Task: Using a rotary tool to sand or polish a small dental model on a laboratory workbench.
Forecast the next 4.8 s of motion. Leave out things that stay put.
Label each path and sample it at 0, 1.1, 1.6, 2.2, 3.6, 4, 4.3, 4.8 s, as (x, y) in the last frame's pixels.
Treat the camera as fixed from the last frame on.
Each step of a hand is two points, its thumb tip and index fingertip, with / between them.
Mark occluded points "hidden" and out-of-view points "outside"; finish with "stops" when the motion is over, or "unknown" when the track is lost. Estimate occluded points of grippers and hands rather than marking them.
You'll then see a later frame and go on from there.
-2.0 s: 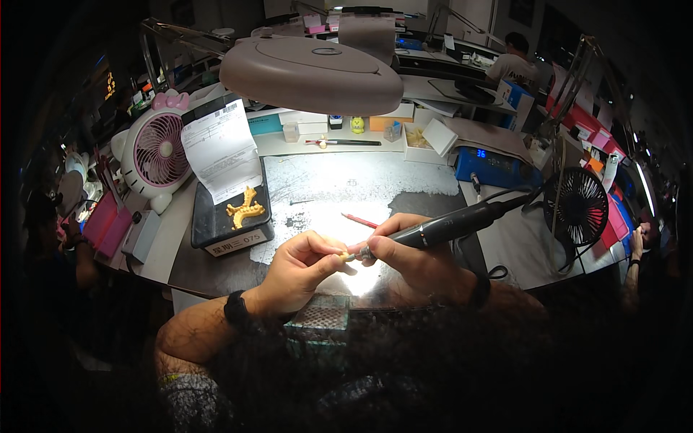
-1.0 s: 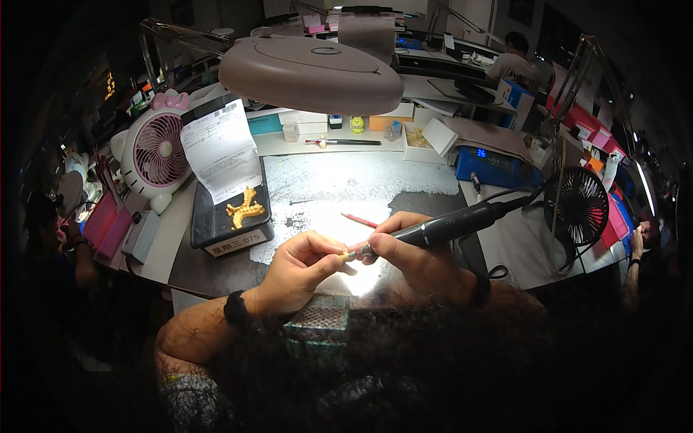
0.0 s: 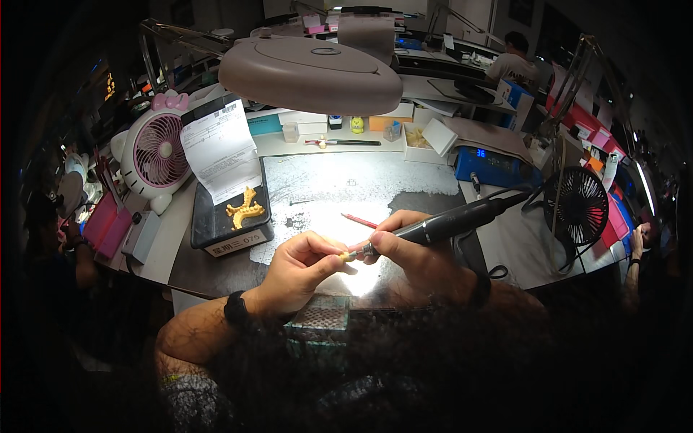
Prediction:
black rotary handpiece: (439, 227) (438, 227) (439, 227) (420, 258) (415, 283) (413, 250) (404, 258) (411, 257)
right hand: (374, 242)/(371, 242) (372, 243)/(369, 244) (372, 242)/(370, 244) (358, 251)/(359, 219) (357, 275)/(352, 254) (360, 246)/(354, 222) (352, 267)/(345, 236) (357, 262)/(350, 232)

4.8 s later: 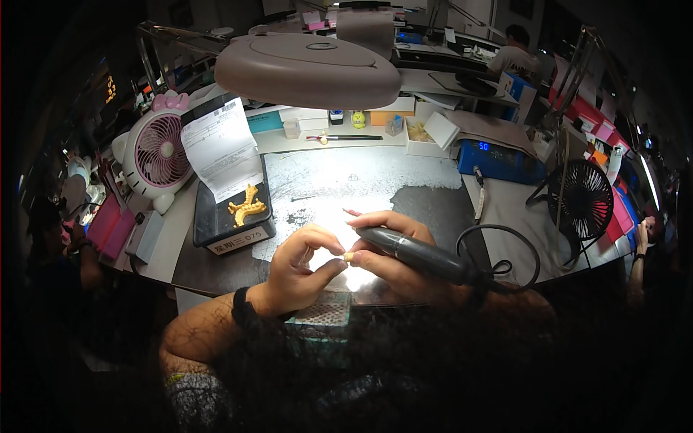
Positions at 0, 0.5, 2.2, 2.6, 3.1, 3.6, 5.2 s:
black rotary handpiece: (414, 252) (415, 255) (418, 266) stops
small yellowish dental tooth model: (348, 257) (350, 264) (348, 272) stops
left hand: (344, 269)/(339, 251) (347, 273)/(343, 263) (347, 278)/(341, 272) stops
right hand: (359, 258)/(352, 227) (360, 264)/(350, 232) (356, 275)/(345, 242) (356, 276)/(344, 242) (355, 278)/(344, 244) (356, 276)/(344, 244) (357, 275)/(348, 240)

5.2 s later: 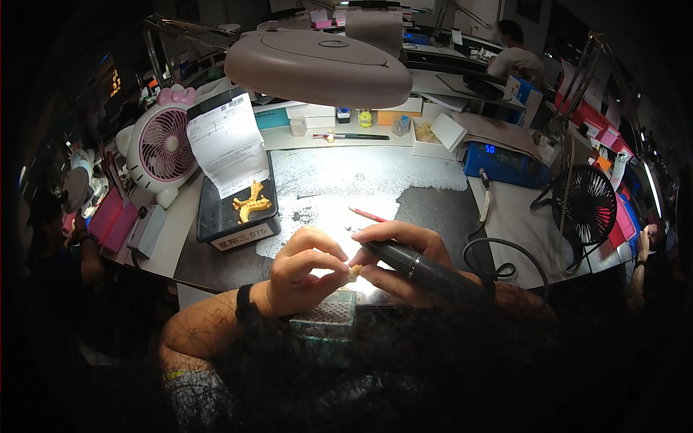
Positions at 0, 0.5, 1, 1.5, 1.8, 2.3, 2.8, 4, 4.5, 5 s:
left hand: (351, 274)/(345, 269) (351, 269)/(349, 255) stops

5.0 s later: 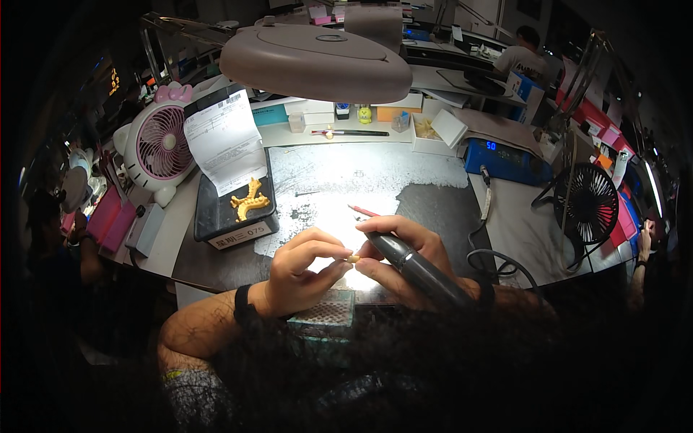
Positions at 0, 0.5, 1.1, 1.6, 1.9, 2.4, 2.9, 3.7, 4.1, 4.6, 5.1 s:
black rotary handpiece: (417, 268) (420, 265) (421, 265) (421, 266) (422, 266) (422, 271) (419, 275) (417, 279) stops
left hand: (347, 265)/(349, 254) (349, 264)/(349, 251) (348, 267)/(348, 255) (349, 271)/(346, 264) (349, 271)/(344, 265) (349, 271)/(348, 265) (349, 274)/(346, 267) stops

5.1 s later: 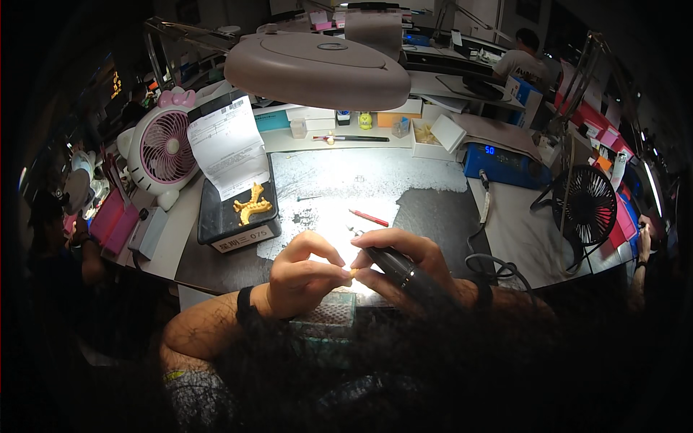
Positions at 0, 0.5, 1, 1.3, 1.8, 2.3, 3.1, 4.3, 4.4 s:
small yellowish dental tooth model: (353, 273) (351, 274) (352, 274) (353, 274) (352, 274) (351, 264) (355, 267) (352, 261) (350, 259)
left hand: (346, 276)/(347, 274) (350, 279)/(347, 274) (349, 279)/(346, 274) (350, 279)/(347, 272) (350, 279)/(345, 271) (346, 267)/(346, 257) (345, 273)/(360, 261) (341, 263)/(350, 257) (339, 260)/(349, 255)

